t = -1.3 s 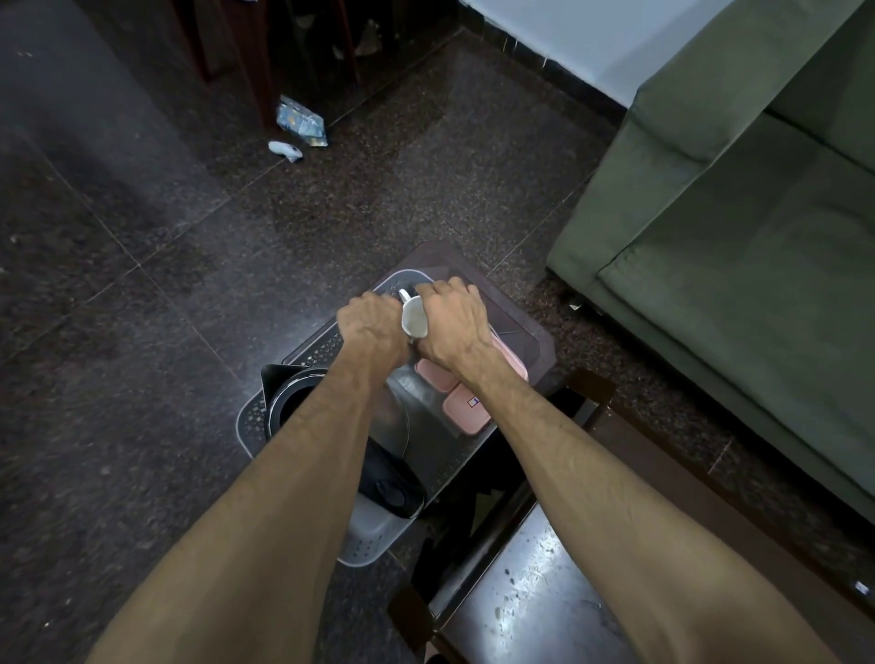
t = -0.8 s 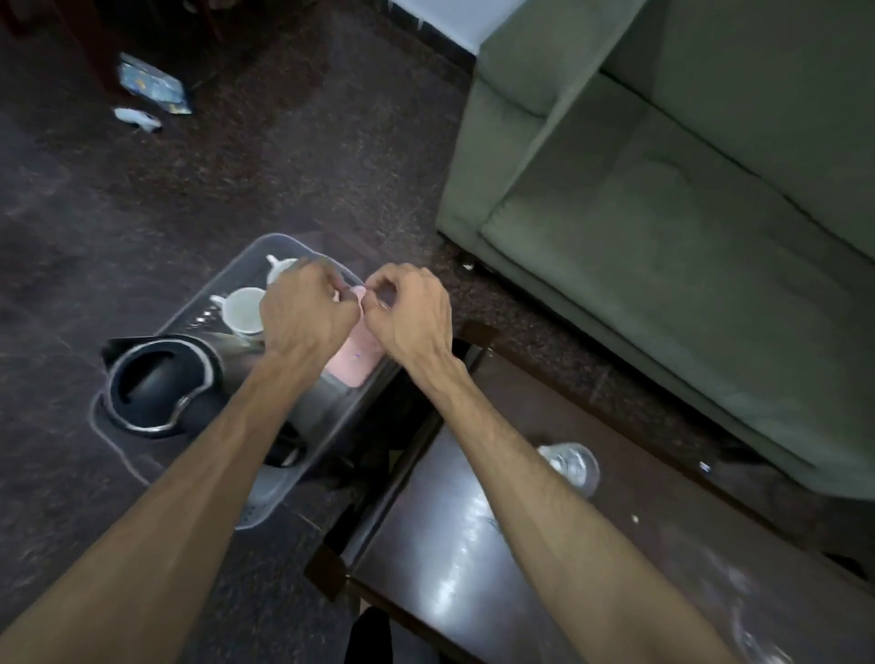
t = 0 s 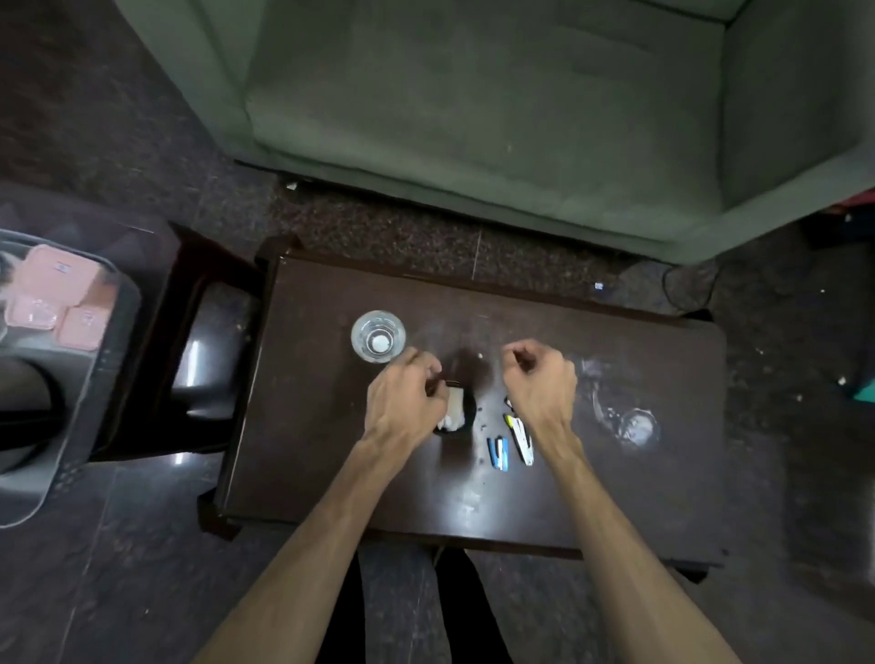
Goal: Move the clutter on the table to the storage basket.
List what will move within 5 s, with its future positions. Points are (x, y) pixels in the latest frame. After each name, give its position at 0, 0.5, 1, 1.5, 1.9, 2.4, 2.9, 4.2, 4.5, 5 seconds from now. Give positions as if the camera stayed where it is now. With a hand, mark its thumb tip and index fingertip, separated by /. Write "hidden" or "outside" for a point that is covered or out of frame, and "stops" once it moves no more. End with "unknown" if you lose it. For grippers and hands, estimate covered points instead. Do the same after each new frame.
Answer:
blue staplers: (498, 452) (498, 452) (503, 447) (494, 456) (445, 401) (134, 318) (75, 345) (94, 356) (76, 353) (76, 353)
yellow and silver staplers: (520, 437) (520, 437) (521, 429) (519, 431) (477, 361) (122, 269) (19, 318) (58, 324) stops
left hand: (441, 384)/(438, 374) (511, 426)/(511, 427) (509, 452)/(484, 422) (509, 458)/(497, 448) (464, 402)/(445, 389) (117, 308)/(89, 307) (27, 341)/(28, 350) (69, 357)/(43, 348) (185, 360)/(180, 339) (474, 410)/(477, 405)
right hand: (510, 353)/(501, 354) (543, 436)/(552, 435) (519, 440)/(535, 428) (511, 447)/(528, 447) (461, 387)/(482, 384) (105, 297)/(137, 288) (19, 329)/(38, 306) (81, 321)/(104, 319) (234, 343)/(233, 337) (531, 414)/(527, 402)

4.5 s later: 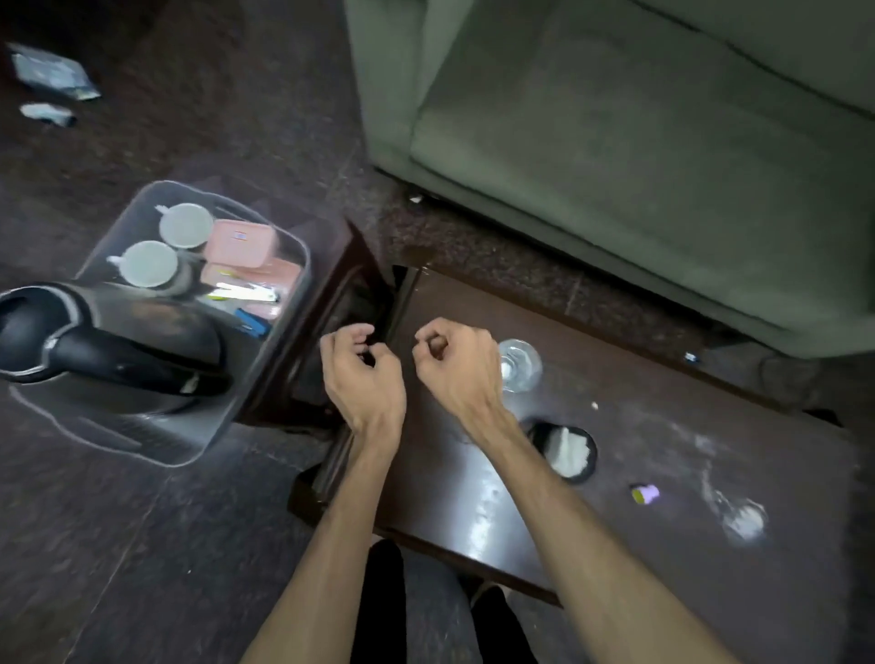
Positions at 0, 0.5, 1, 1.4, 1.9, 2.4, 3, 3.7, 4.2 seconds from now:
small white stamp with orange emoji: hidden hidden (578, 455) (576, 435) (574, 404) (571, 366) (276, 315) (253, 334) hidden
small purple stamp with yellow smiley: (645, 494) (647, 498) (650, 501) (654, 498) (685, 483) (610, 377) (284, 302) (267, 315) (255, 324)
left hand: (376, 352)/(374, 332) (620, 468)/(623, 464) (616, 495)/(622, 464) (611, 462)/(607, 449) (652, 470)/(637, 452) (589, 373)/(589, 372) (271, 320)/(268, 314) (244, 317)/(224, 317) (261, 324)/(249, 315)
right hand: (422, 347)/(419, 341) (676, 488)/(671, 474) (651, 520)/(652, 491) (659, 506)/(656, 494) (677, 491)/(693, 477) (601, 386)/(608, 372) (278, 316)/(271, 296) (256, 317)/(254, 313) (256, 321)/(269, 324)

